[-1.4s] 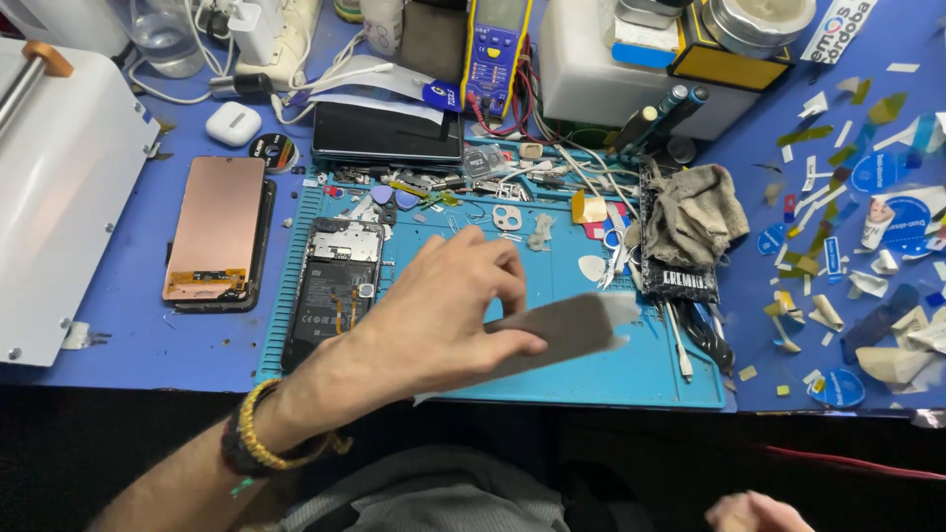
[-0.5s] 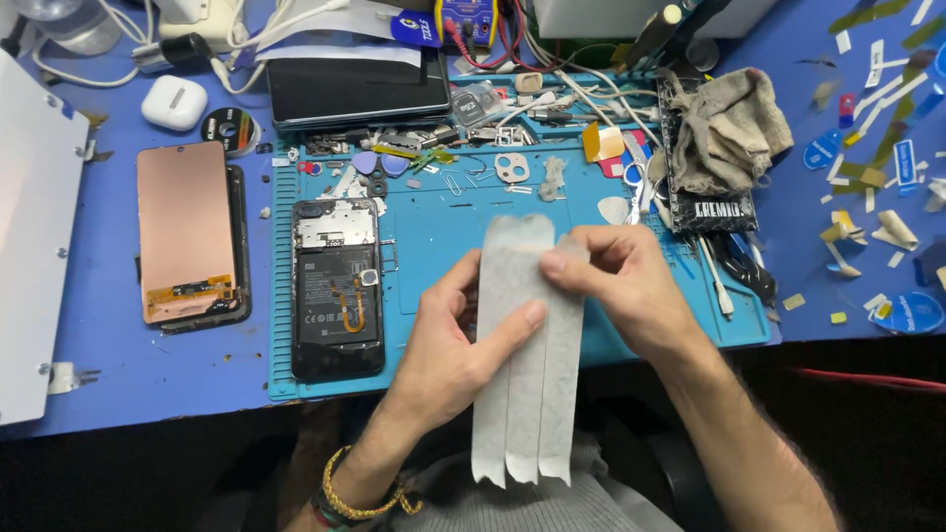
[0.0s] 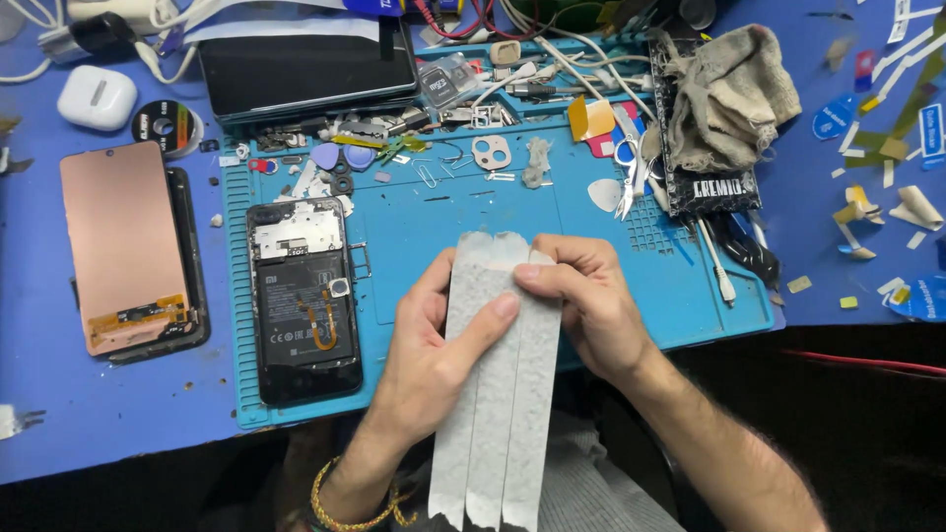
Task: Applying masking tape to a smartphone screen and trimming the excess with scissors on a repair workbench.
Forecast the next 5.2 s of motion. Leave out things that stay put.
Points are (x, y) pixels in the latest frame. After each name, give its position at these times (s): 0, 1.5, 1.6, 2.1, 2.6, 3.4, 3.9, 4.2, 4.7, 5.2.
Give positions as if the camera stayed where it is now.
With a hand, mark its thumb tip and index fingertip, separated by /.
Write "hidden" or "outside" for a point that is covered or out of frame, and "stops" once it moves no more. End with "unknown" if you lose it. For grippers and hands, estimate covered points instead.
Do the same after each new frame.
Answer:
phone screen covered in masking tape: (500, 384) (482, 365) (482, 362) (488, 354) (501, 349) (498, 346) (496, 346) (497, 344) (499, 348) (503, 355)
small metal scissors: (633, 176) (650, 160) (667, 155) (615, 286) (654, 273) (599, 287) (592, 284) (592, 284) (607, 287) (623, 291)
left hand: (513, 301)/(511, 266) (506, 302)/(497, 265) (507, 301)/(497, 265) (507, 294)/(509, 261) (525, 302)/(526, 283) (523, 309)/(530, 274) (521, 307)/(527, 277) (522, 307)/(529, 270) (527, 310)/(534, 273) (533, 316)/(539, 298)
right hand: (525, 270)/(572, 299) (663, 152)/(667, 136) (676, 152)/(680, 142) (657, 291)/(621, 271) (646, 291)/(646, 258) (587, 336)/(597, 292) (573, 332)/(592, 289) (576, 335)/(587, 283) (600, 333)/(603, 286) (619, 330)/(622, 293)

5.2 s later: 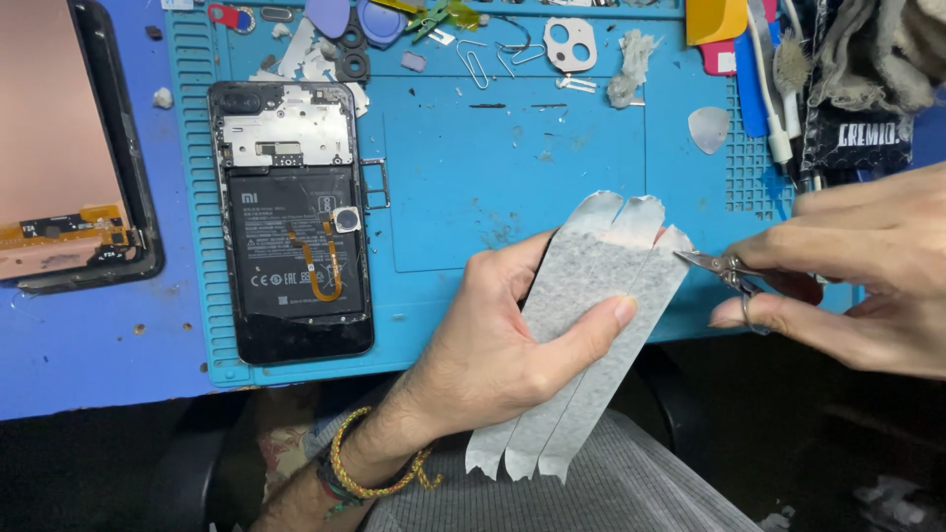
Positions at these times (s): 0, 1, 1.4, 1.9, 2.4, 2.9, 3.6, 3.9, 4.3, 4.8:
phone screen covered in masking tape: (573, 346) (570, 356) (570, 357) (570, 357) (571, 360) stops
small metal scissors: (729, 270) (716, 273) (715, 274) (727, 273) (708, 276) (712, 272) (702, 272) (687, 270) stops
left hand: (626, 302)/(631, 273) (629, 315)/(636, 289) (627, 316)/(635, 293) (629, 319)/(629, 310) (630, 321)/(621, 314) (631, 322)/(631, 306) (631, 326)/(626, 319) (633, 327)/(619, 326) (632, 330)/(616, 332) (632, 328)/(613, 334)
right hand: (717, 321)/(728, 272) (710, 331)/(732, 267) (706, 335)/(728, 263) (723, 325)/(730, 274) (701, 341)/(717, 272) (711, 323)/(713, 271) (699, 328)/(706, 273) (680, 342)/(700, 276) (682, 334)/(701, 274) (682, 340)/(716, 278)

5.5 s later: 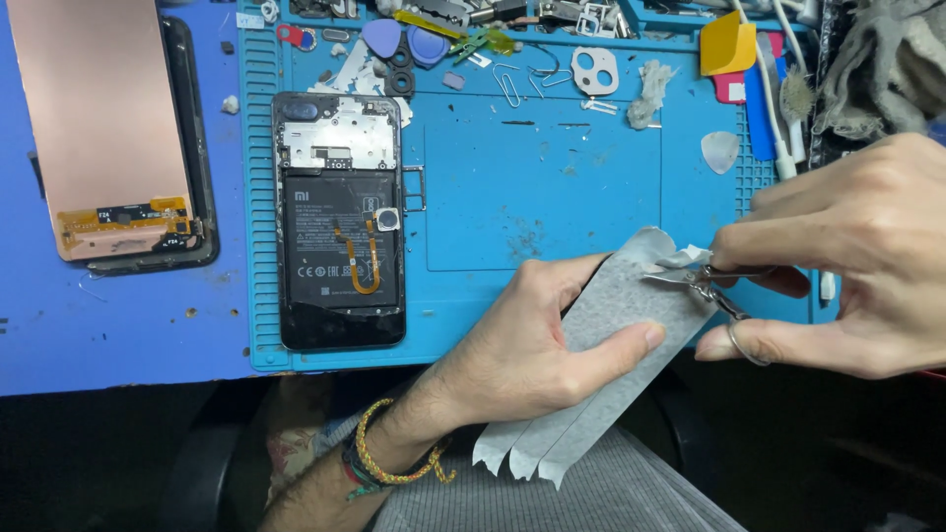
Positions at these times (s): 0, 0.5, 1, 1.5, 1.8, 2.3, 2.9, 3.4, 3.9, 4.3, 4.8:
phone screen covered in masking tape: (594, 361) (594, 359) (595, 361) (596, 365) (597, 369) (597, 372) (594, 391) (593, 394) (593, 394) (590, 399) (590, 410)
small metal scissors: (707, 282) (706, 281) (709, 288) (752, 300) (732, 301) (701, 292) (687, 293) (696, 296) (681, 294) (702, 294) (713, 304)
left hand: (656, 330)/(630, 330) (655, 331)/(628, 333) (655, 333)/(636, 331) (656, 331)/(688, 287) (656, 338)/(658, 324) (659, 343)/(672, 324) (662, 361)/(612, 366) (661, 362)/(599, 365) (660, 363)/(604, 365) (663, 370)/(601, 372) (666, 382)/(617, 375)
right hand: (699, 349)/(738, 296) (707, 338)/(726, 290) (707, 352)/(749, 292) (747, 378)/(791, 330) (733, 375)/(783, 327) (701, 362)/(743, 308) (696, 366)/(703, 309) (706, 370)/(690, 310) (692, 366)/(722, 309) (711, 357)/(740, 311) (725, 372)/(745, 319)

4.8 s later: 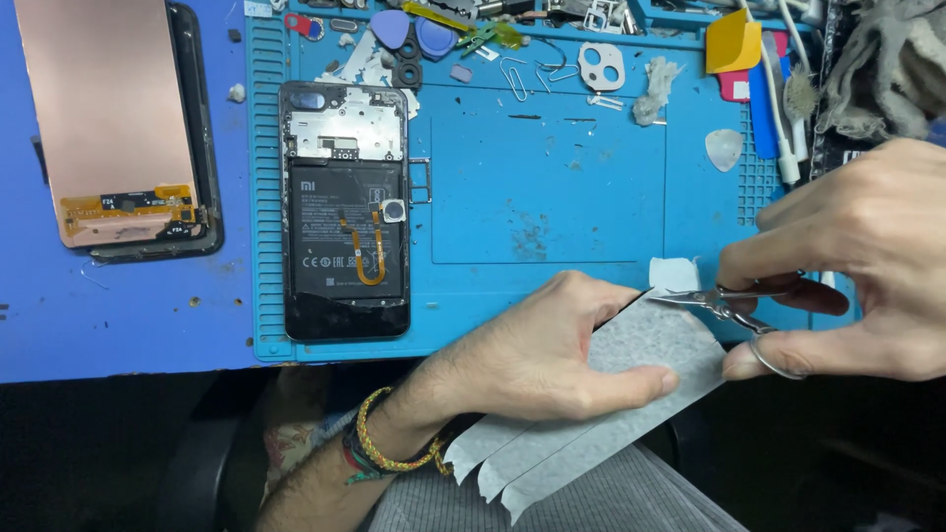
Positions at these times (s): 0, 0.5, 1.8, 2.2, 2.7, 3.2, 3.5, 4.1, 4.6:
phone screen covered in masking tape: (594, 402) (594, 404) (594, 400) (595, 398) (603, 400) (611, 381) (587, 303) (574, 287) (574, 287)
small metal scissors: (715, 300) (718, 303) (689, 300) (718, 301) (743, 295) (780, 273) (840, 264) (734, 358) (726, 263)
masking tape offcut: hidden hidden hidden hidden hidden (708, 241) (775, 217) (687, 359) (607, 306)
left hand: (671, 374)/(622, 368) (673, 384)/(648, 377) (666, 371)/(635, 371) (671, 377)/(641, 376) (680, 394)/(683, 373) (675, 334)/(665, 323) (633, 274)/(610, 158) (749, 383)/(742, 356) (631, 309)/(639, 253)
right hand: (727, 367)/(747, 315) (725, 369)/(744, 320) (702, 372)/(713, 315) (724, 364)/(750, 317) (748, 366)/(770, 320) (774, 347)/(792, 303) (814, 338)/(818, 277) (782, 351)/(773, 324) (781, 300)/(763, 237)

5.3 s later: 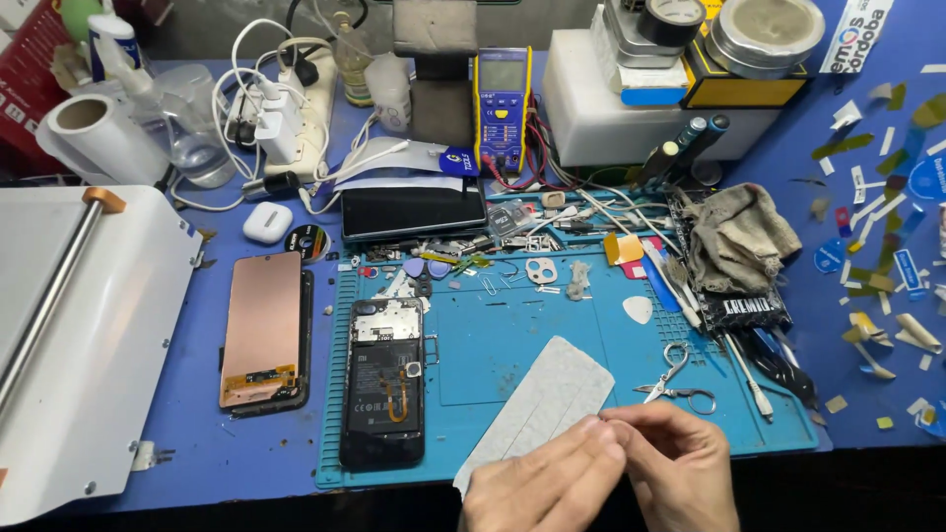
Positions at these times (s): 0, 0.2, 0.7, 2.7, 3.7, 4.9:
phone screen covered in masking tape: (538, 414) (538, 414) (538, 414) (546, 422) (588, 421) (553, 436)
left hand: (617, 477)/(625, 450) (623, 483)/(629, 467) outside (576, 479)/(544, 382) (579, 471)/(590, 384) (565, 403)/(577, 364)
right hand: (610, 429)/(609, 418) (630, 448)/(606, 428) outside unknown

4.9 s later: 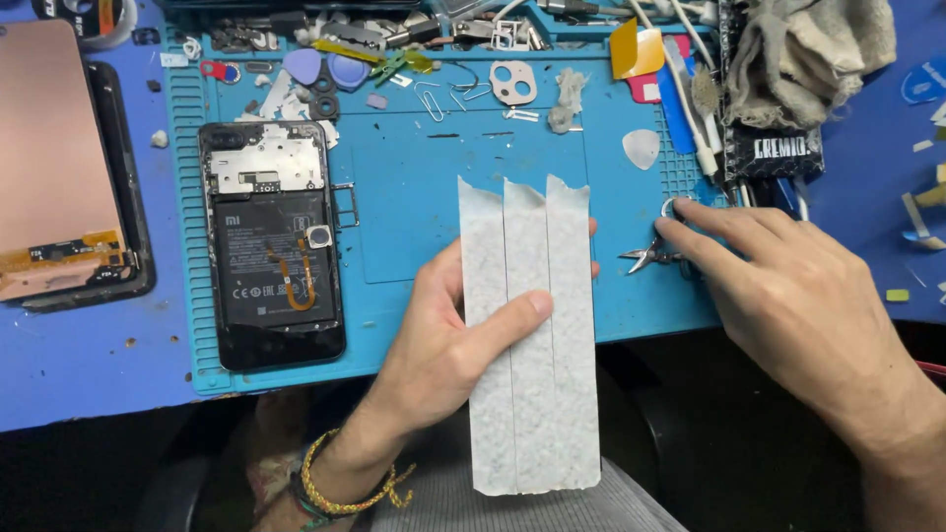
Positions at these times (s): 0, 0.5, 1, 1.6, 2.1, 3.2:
phone screen covered in masking tape: (531, 343) (534, 340) (539, 341) (537, 348) (540, 352) (539, 371)
small metal scissors: (658, 254) (704, 272) (647, 286) (637, 286) (638, 281) (669, 305)
left hand: (554, 297)/(570, 233) (555, 308)/(574, 253) (556, 311)/(557, 289) (561, 323)/(566, 289) (558, 327)/(563, 290) (565, 349)/(557, 335)
right hand: (743, 267)/(668, 221) (690, 279)/(687, 254) (618, 353)/(663, 315) (605, 358)/(648, 291) (608, 361)/(666, 300) (660, 387)/(699, 323)

